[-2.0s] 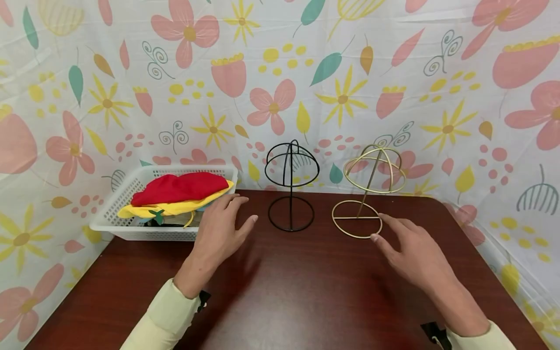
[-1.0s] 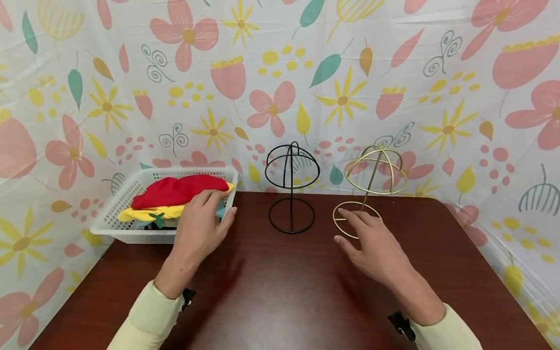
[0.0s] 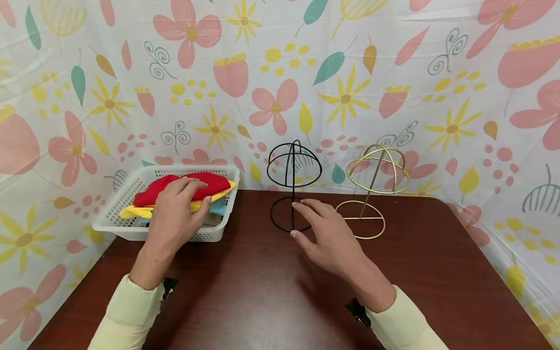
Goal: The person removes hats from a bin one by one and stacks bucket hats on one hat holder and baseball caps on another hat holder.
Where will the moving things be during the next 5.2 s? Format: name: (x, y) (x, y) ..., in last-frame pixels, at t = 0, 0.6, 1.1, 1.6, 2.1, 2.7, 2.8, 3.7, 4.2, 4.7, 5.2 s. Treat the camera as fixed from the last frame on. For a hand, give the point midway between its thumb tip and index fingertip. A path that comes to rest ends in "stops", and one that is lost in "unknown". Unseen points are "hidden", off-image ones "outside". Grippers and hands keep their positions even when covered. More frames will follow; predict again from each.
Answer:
red bucket hat: (189, 181) (189, 181) (189, 181) (189, 181) (189, 181) (189, 181) (189, 181) (197, 186) stops
left hand: (217, 194) (202, 190) (199, 193) (196, 195) (194, 197) (190, 195) (190, 195) (185, 192) (181, 189) (174, 182) (173, 175)
right hand: (302, 219) (278, 218) (261, 219) (241, 223) (228, 229) stops

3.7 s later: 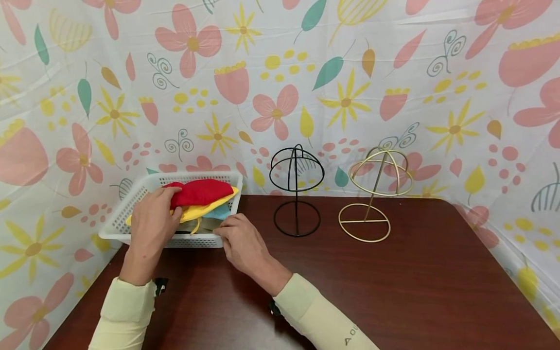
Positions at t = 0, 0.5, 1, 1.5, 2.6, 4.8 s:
red bucket hat: (194, 192) (195, 191) (194, 190) (193, 191) (198, 199) (217, 229)
left hand: (189, 198) (184, 195) (177, 188) (176, 181) (177, 180) (204, 175)

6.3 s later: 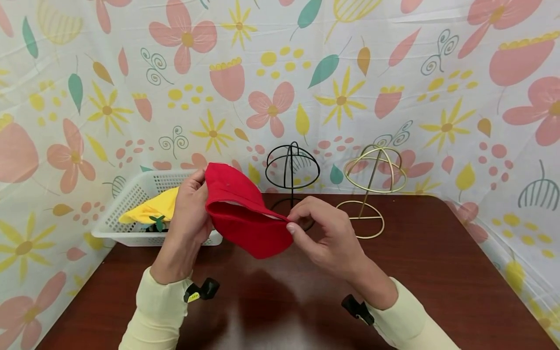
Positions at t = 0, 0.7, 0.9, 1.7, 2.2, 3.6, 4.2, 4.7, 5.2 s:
red bucket hat: (245, 211) (275, 219) (288, 232) (295, 230) (291, 228) (291, 176) (292, 147) (294, 130) (293, 135)
left hand: (232, 169) (257, 186) (268, 190) (309, 234) (300, 227) (216, 165) (222, 158) (225, 151) (234, 146)
right hand: (298, 225) (320, 211) (318, 213) (311, 213) (311, 214) (387, 159) (389, 148) (381, 144) (373, 144)

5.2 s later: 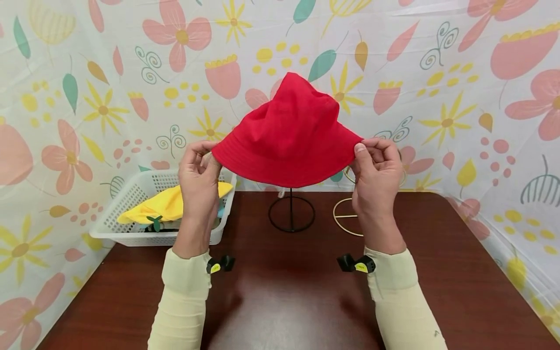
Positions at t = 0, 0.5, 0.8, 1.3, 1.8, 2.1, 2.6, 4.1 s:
red bucket hat: (289, 133) (289, 141) (288, 144) (287, 146) (286, 160) (286, 165) (288, 172) (290, 180)
left hand: (230, 146) (232, 147) (236, 147) (240, 149) (250, 165) (257, 172) (261, 180) (264, 190)
right hand: (370, 141) (357, 146) (353, 147) (346, 145) (337, 158) (338, 169) (336, 180) (337, 188)

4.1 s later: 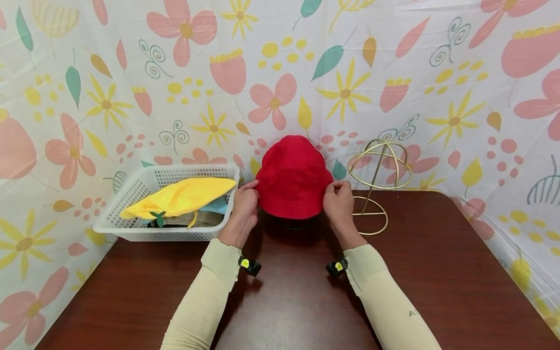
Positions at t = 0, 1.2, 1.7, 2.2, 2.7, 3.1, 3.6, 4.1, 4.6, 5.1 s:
yellow bucket hat: (180, 197) (180, 197) (180, 197) (180, 197) (180, 197) (180, 197) (180, 197) (171, 195) (172, 193) (192, 179)
left hand: (268, 188) (276, 174) (276, 179) (265, 189) (250, 195) (233, 196) (221, 197) (217, 196) (214, 189) (205, 176)
right hand: (341, 186) (334, 180) (328, 185) (308, 192) (282, 204) (257, 218) (236, 225) (230, 228) stops

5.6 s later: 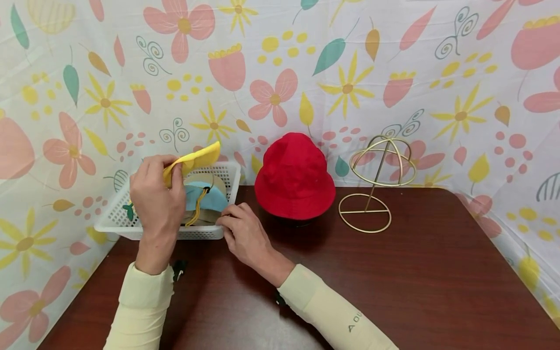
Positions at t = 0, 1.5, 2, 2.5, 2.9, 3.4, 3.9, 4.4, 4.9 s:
yellow bucket hat: (186, 163) (161, 186) (202, 196) (212, 198) (216, 198) (228, 205) (241, 201) (241, 196) (244, 184)
left hand: (187, 159) (125, 153) (176, 157) (197, 158) (209, 162) (220, 166) (222, 166) (265, 201) (281, 207)

